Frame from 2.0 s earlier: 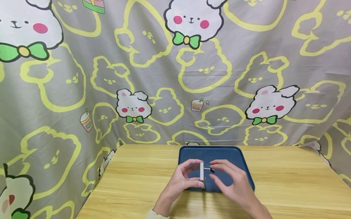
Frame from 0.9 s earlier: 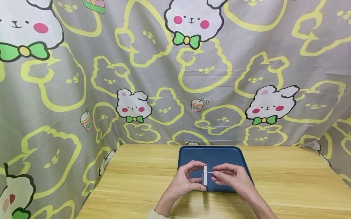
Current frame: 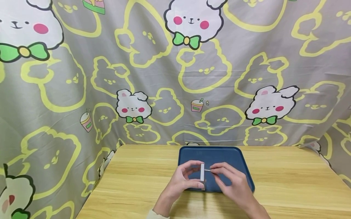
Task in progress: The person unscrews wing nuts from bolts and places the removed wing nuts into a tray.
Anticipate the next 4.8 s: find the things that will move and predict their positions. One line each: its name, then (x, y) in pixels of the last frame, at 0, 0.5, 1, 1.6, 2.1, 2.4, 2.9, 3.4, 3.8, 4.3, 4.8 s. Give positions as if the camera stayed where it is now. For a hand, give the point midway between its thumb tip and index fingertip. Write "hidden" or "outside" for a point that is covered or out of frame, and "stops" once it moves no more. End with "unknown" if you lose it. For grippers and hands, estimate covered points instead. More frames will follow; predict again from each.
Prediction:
right hand: (212, 176) (210, 175) (215, 169) (215, 173) (212, 176) (212, 176) (212, 172) (214, 169) (214, 173) (212, 175) (211, 177)

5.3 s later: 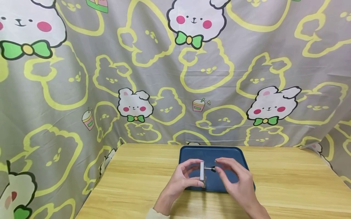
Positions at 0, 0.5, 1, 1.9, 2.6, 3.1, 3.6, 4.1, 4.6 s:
right hand: (216, 166) (217, 169) (215, 172) (213, 173) (216, 171) (215, 173) (214, 174) (212, 173) (217, 166)

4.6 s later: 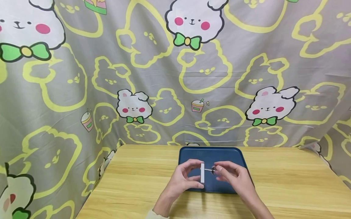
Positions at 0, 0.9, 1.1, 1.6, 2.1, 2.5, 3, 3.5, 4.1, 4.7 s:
right hand: (216, 166) (214, 173) (214, 172) (212, 175) (211, 175) (216, 166) (215, 169) (214, 173) stops

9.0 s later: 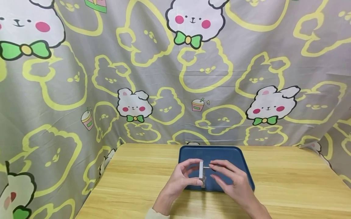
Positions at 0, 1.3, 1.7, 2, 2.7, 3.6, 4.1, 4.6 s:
right hand: (211, 172) (213, 172) (211, 173) (212, 174) (216, 165) (215, 172) (213, 173) (212, 171)

